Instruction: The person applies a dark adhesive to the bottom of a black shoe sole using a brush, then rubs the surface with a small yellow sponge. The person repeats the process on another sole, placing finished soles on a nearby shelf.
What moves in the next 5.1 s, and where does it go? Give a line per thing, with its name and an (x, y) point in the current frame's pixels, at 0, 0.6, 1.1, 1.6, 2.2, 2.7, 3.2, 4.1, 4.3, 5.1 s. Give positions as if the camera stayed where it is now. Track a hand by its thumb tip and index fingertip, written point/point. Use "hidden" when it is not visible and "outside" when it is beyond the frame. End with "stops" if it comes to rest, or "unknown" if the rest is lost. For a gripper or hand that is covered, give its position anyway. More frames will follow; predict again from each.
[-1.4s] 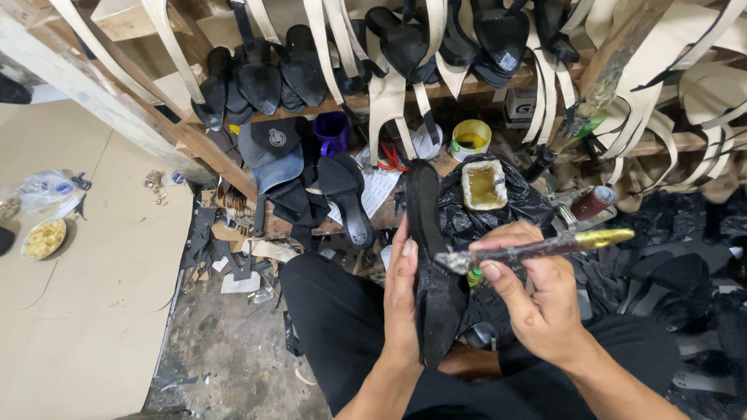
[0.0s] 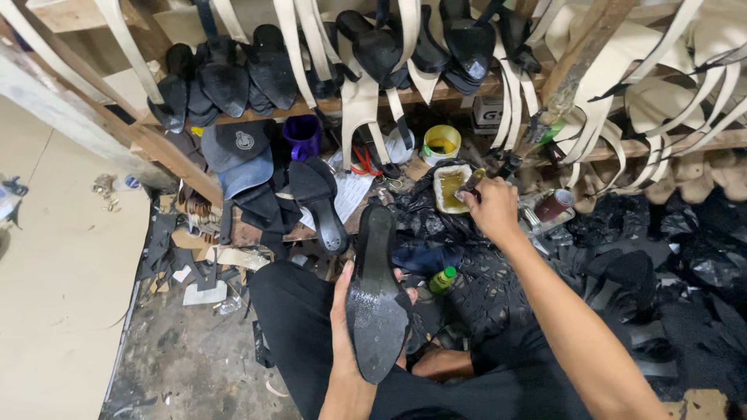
black shoe sole: (376, 294) (399, 279) (419, 271) (408, 265) (386, 256) (386, 252) (435, 259) (365, 265) (362, 313) (408, 307)
glue brush with yellow-tipped handle: (479, 183) (514, 205) (483, 248) (454, 314) (470, 349) (471, 360) (502, 197) (513, 203) (483, 186) (486, 208)
left hand: (345, 264)/(388, 268) (371, 252)/(402, 248) (392, 247)/(412, 225) (380, 232)/(412, 240) (355, 222)/(391, 225) (352, 221)/(387, 218) (393, 244)/(447, 244) (314, 244)/(342, 209) (322, 274)/(357, 243) (382, 272)/(409, 247)
right hand: (460, 193)/(476, 191) (479, 229)/(474, 220) (446, 259)/(444, 245) (421, 320)/(416, 301) (430, 332)/(414, 305) (437, 337)/(431, 297) (538, 189)/(487, 188) (480, 207)/(475, 199) (466, 198)/(471, 190) (457, 232)/(450, 219)

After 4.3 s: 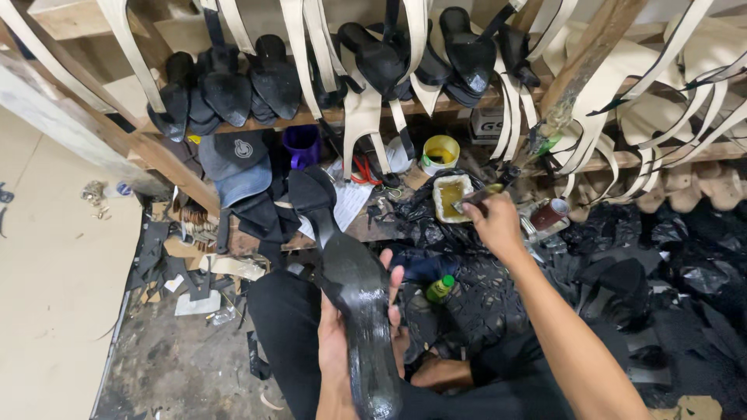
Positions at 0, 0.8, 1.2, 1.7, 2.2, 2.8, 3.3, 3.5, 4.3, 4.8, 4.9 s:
black shoe sole: (364, 324) (411, 318) (425, 323) (422, 323) (423, 324) (408, 308) (414, 298) (415, 303) (419, 313) (427, 317) (416, 310)
glue brush with yellow-tipped handle: (481, 196) (489, 219) (482, 226) (499, 246) (502, 284) (455, 362) (446, 379) (483, 305) (496, 236) (499, 247) (476, 332)
left hand: (323, 284)/(359, 253) (384, 282)/(410, 257) (409, 294)/(422, 248) (407, 293)/(420, 247) (411, 288)/(422, 252) (391, 273)/(405, 241) (391, 264)/(403, 229) (398, 266)/(409, 230) (406, 276)/(422, 240) (400, 283)/(434, 251) (393, 269)/(422, 241)
right hand: (465, 207)/(469, 199) (460, 242)/(453, 229) (454, 246)/(446, 234) (460, 265)/(453, 252) (453, 290)/(449, 275) (445, 332)/(429, 311) (438, 351)/(426, 331) (443, 321)/(438, 307) (458, 261)/(455, 246) (467, 246)/(461, 233) (450, 302)/(438, 289)

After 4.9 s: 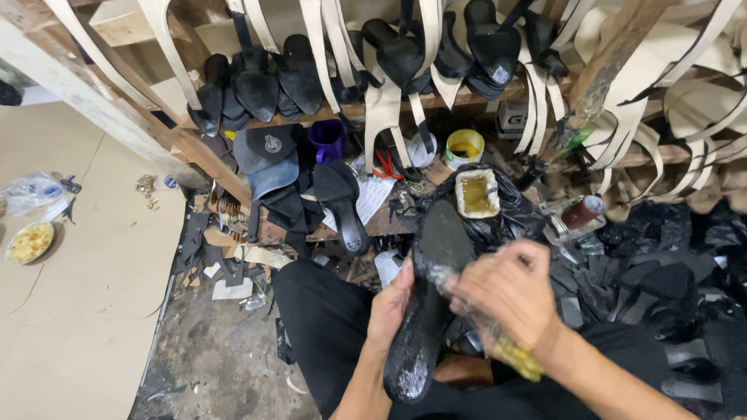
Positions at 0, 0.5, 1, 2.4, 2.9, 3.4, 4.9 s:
black shoe sole: (430, 301) (427, 306) (413, 304) outside outside outside outside
glue brush with yellow-tipped handle: (486, 324) (520, 250) (470, 302) (584, 265) hidden hidden (526, 271)
left hand: (408, 260)/(439, 234) (409, 281)/(452, 256) (395, 265)/(425, 258) (360, 25)/outside outside (398, 196)/(408, 173) (356, 209)/(329, 193)
right hand: (461, 294)/(448, 280) (475, 260)/(475, 247) (460, 305)/(451, 286) (598, 261)/(575, 249) unknown

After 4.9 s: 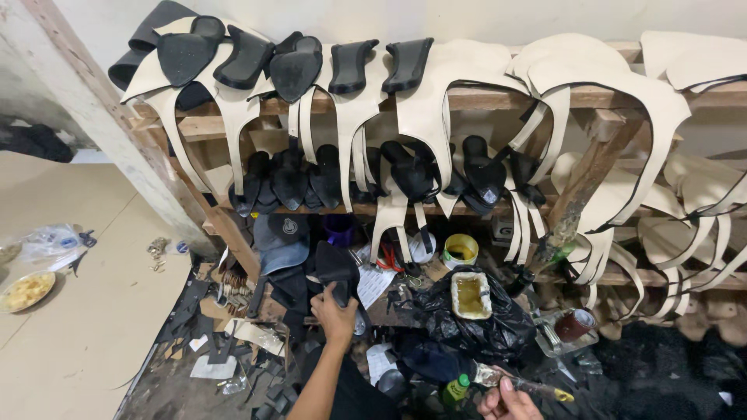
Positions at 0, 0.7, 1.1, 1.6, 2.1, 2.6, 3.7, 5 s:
glue brush with yellow-tipped handle: (521, 383) (529, 328) (497, 285) (493, 283) (550, 292) (521, 369) (522, 367) outside
black shoe sole: (337, 280) (429, 382) (392, 401) (381, 405) (413, 370) (436, 363) (437, 358) (426, 353)
left hand: (355, 295)/(331, 277) (401, 360)/(440, 351) (357, 376)/(394, 342) (358, 382)/(391, 363) (394, 351)/(411, 319) (417, 349)/(426, 309) (417, 347)/(421, 302) (409, 322)/(426, 306)
right hand: (502, 372)/(487, 358) (496, 358)/(510, 303) (487, 291)/(487, 283) (479, 302)/(488, 298) (511, 312)/(506, 304) (480, 371)/(478, 351) (476, 383)/(471, 363) outside

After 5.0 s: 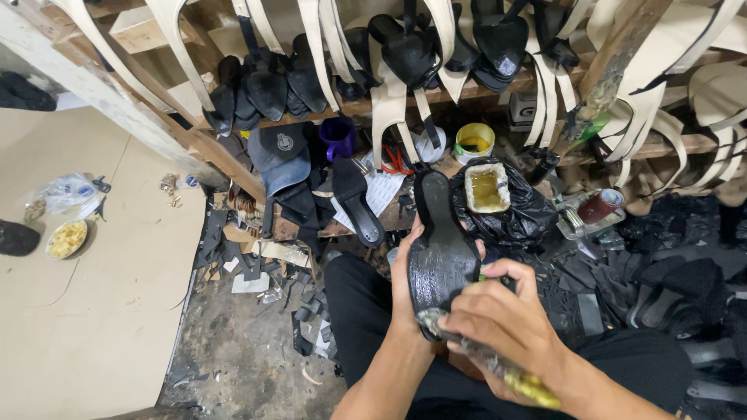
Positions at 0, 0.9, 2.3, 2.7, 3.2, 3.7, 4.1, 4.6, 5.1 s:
glue brush with yellow-tipped handle: (488, 357) (458, 388) (519, 189) (510, 179) (543, 227) (574, 225) (553, 239) (532, 294) (489, 344)
black shoe sole: (440, 255) (440, 258) (383, 274) (383, 289) (440, 293) (455, 303) (456, 302) (449, 299) (434, 290)
left hand: (419, 227)/(437, 209) (421, 221)/(456, 226) (349, 263)/(375, 239) (349, 282)/(375, 263) (408, 293)/(437, 253) (421, 314)/(449, 258) (427, 301)/(461, 253) (420, 286)/(448, 242) (406, 258)/(435, 232)
right hand: (450, 341)/(449, 321) (456, 350)/(444, 335) (501, 197)/(505, 191) (498, 194)/(509, 193) (498, 235)/(497, 216) (514, 226)/(513, 210) (498, 249)/(496, 233) (472, 292)/(475, 270) (456, 321)/(451, 295)

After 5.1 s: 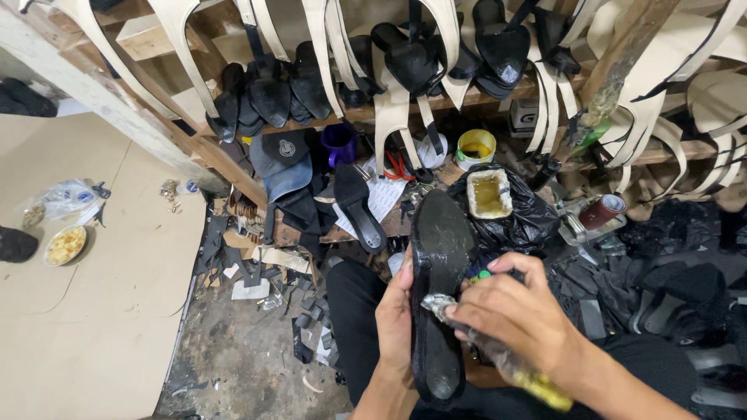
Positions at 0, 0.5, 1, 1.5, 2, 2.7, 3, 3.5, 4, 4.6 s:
glue brush with yellow-tipped handle: (496, 351) (507, 291) (469, 311) (500, 192) (528, 188) (525, 287) (540, 280) (525, 313) (543, 300) (528, 332)
black shoe sole: (439, 296) (444, 296) (426, 286) (409, 289) (422, 273) (454, 258) (462, 261) (455, 251) stops
left hand: (411, 264)/(439, 238) (416, 260)/(441, 229) (400, 253)/(425, 237) (382, 277)/(402, 270) (394, 269)/(411, 253) (425, 260)/(452, 220) (425, 253)/(459, 222) (423, 251)/(455, 216) (429, 254)/(461, 216) (423, 247)/(456, 213)
right hand: (462, 328)/(456, 302) (469, 307)/(461, 289) (455, 294)/(446, 281) (491, 201)/(503, 200) (509, 206)/(519, 205) (483, 271)/(488, 253) (483, 267)/(490, 249) (475, 315)/(471, 296) (484, 279)/(489, 263) (472, 330)/(467, 310)

